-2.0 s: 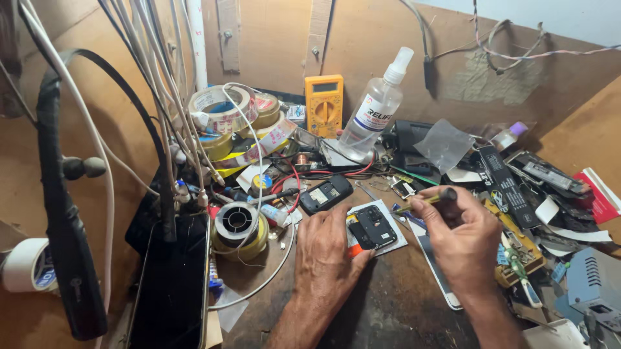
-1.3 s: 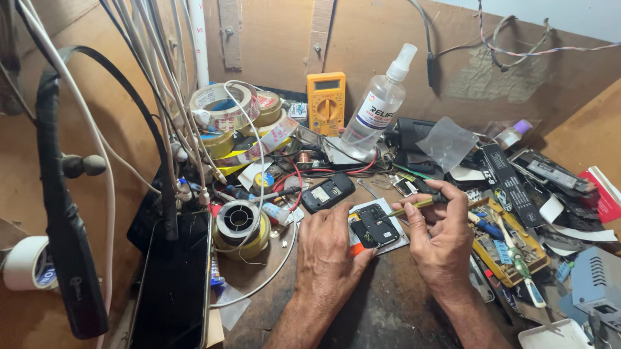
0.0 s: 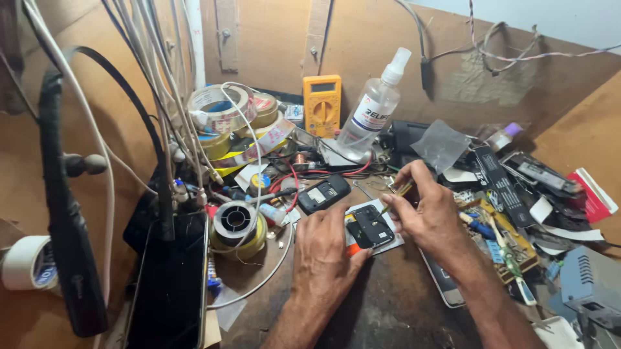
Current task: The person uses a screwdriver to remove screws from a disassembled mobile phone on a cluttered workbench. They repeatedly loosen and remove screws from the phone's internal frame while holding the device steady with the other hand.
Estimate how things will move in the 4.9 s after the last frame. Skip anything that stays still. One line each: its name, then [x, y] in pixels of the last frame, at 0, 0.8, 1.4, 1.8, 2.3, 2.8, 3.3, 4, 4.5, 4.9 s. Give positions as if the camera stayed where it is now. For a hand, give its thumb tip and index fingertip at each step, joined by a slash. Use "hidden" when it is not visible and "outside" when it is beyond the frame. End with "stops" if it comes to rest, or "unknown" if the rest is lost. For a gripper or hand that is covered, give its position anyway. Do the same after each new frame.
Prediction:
yellow precision screwdriver with black cap: [400, 193] [402, 192] [405, 190] [403, 189] [406, 190] [408, 190] [407, 193] [429, 204] [424, 202] [426, 189]
opened smartphone with black frame and orange battery: [353, 235] [355, 232] [356, 231] [358, 231] [356, 232] [356, 233] [357, 234] [363, 229] stops
right hand: [388, 195]/[400, 185] [389, 197]/[394, 181] [390, 194]/[397, 177] [389, 193]/[400, 183] [387, 196]/[403, 188] [387, 194]/[407, 186] [387, 194]/[404, 188] [418, 202]/[430, 189] [412, 200]/[424, 190] [414, 185]/[426, 172]

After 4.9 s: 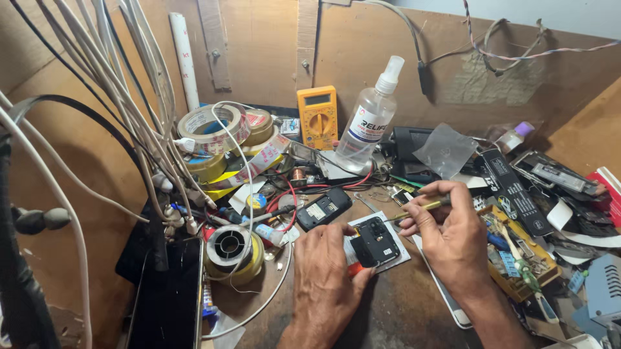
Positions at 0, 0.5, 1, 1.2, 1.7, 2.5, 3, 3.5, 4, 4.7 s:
yellow precision screwdriver with black cap: [423, 207] [412, 210] [402, 208] [461, 212] [502, 294] [484, 284] [424, 228] [389, 217] stops
opened smartphone with black frame and orange battery: [357, 249] [357, 250] [356, 252] [358, 255] [363, 264] [363, 264] [361, 263] [355, 259] stops
left hand: [370, 273]/[347, 228] [369, 274]/[354, 233] [371, 275]/[349, 233] [371, 275]/[344, 232] [376, 287]/[350, 236] [375, 286]/[349, 237] [375, 286]/[349, 236] [367, 282]/[346, 238] stops
right hand: [410, 204]/[423, 190] [400, 210]/[410, 193] [389, 208]/[402, 195] [471, 204]/[479, 193] [477, 295]/[487, 291] [462, 286]/[478, 287] [405, 230]/[403, 231] [371, 221]/[376, 223] stops

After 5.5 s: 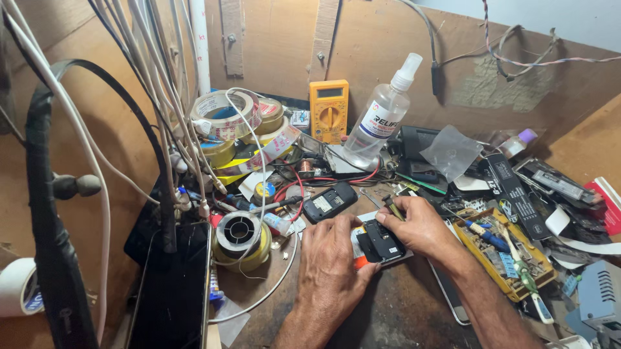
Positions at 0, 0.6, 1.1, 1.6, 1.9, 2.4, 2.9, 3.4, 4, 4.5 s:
yellow precision screwdriver with black cap: [395, 210] [392, 210] [388, 207] [373, 208] [367, 209] [410, 212] [458, 250] [473, 256] [461, 258] [457, 257]
right hand: [378, 215]/[385, 223] [376, 215]/[382, 218] [369, 217]/[376, 214] [353, 225]/[365, 216] [352, 223]/[362, 213] [402, 215]/[409, 212] [444, 252]/[457, 247] [453, 260]/[455, 253] [437, 261]/[449, 261] [443, 255]/[456, 253]

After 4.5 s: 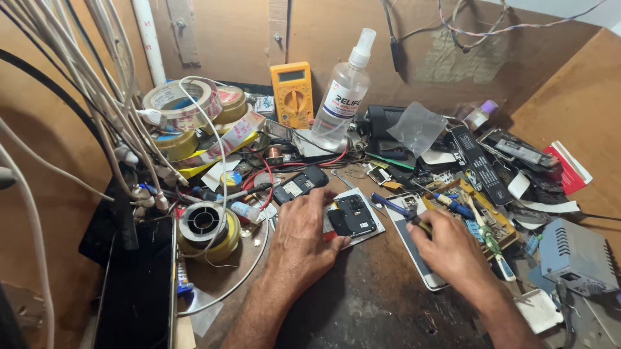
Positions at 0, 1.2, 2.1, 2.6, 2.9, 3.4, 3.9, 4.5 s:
yellow precision screwdriver with black cap: [423, 225] [383, 212] [397, 219] [403, 218] [400, 214] [380, 210] [377, 210] [362, 187]
left hand: [344, 243]/[329, 196] [348, 211]/[352, 204] [349, 206]/[350, 200] [351, 203]/[340, 195] [346, 202]/[331, 193] [344, 200]/[326, 198] [345, 203]/[325, 203] [348, 248]/[322, 203]
right hand: [410, 224]/[423, 221] [364, 211]/[371, 219] [377, 221]/[369, 208] [381, 219]/[376, 211] [377, 213]/[376, 208] [360, 213]/[365, 208] [360, 211]/[371, 208] [353, 194]/[358, 188]

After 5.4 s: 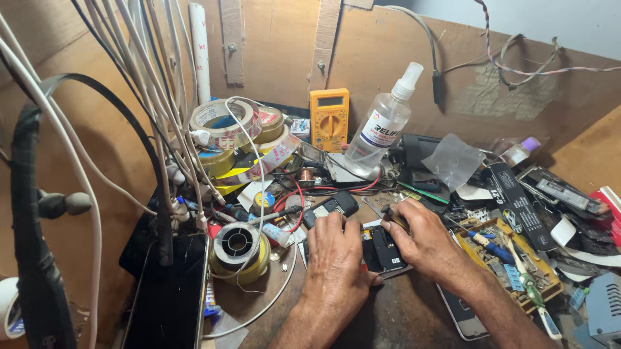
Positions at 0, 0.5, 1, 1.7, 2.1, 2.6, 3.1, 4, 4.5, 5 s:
yellow precision screwdriver with black cap: [397, 220] [386, 215] [384, 216] [430, 236] [405, 228] [397, 226] [388, 224] [402, 225] [440, 208] [441, 222]
left hand: [375, 281]/[357, 231] [376, 282]/[355, 232] [375, 282]/[354, 232] [377, 269]/[358, 233] [371, 240]/[359, 233] stops
right hand: [388, 225]/[393, 216] [385, 226]/[394, 220] [386, 227]/[393, 217] [414, 236]/[417, 235] [392, 230]/[402, 226] [388, 231]/[395, 222] [388, 234]/[394, 225] [388, 230]/[396, 234] [424, 205]/[416, 201] [430, 223]/[460, 198]

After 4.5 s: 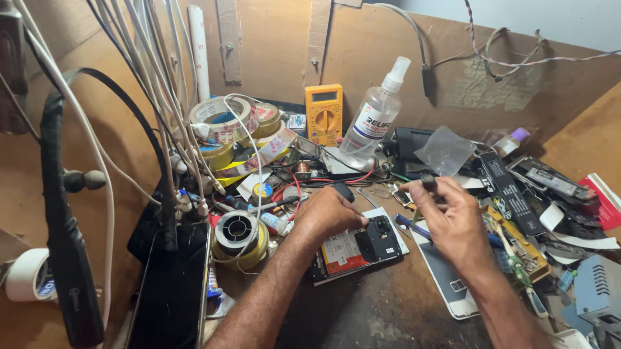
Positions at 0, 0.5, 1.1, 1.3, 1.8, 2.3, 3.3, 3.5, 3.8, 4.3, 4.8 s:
yellow precision screwdriver with black cap: [427, 190] [428, 203] [414, 215] [413, 216] [410, 216] [410, 214] [398, 197] stops
right hand: [413, 188]/[405, 185] [418, 205]/[445, 180] [404, 219]/[424, 193] [403, 219]/[422, 194] [401, 219]/[422, 194] [401, 218]/[419, 193] [388, 198]/[400, 181] [390, 196]/[399, 182] [387, 198]/[401, 184] [382, 203]/[401, 184] [384, 197]/[403, 183]

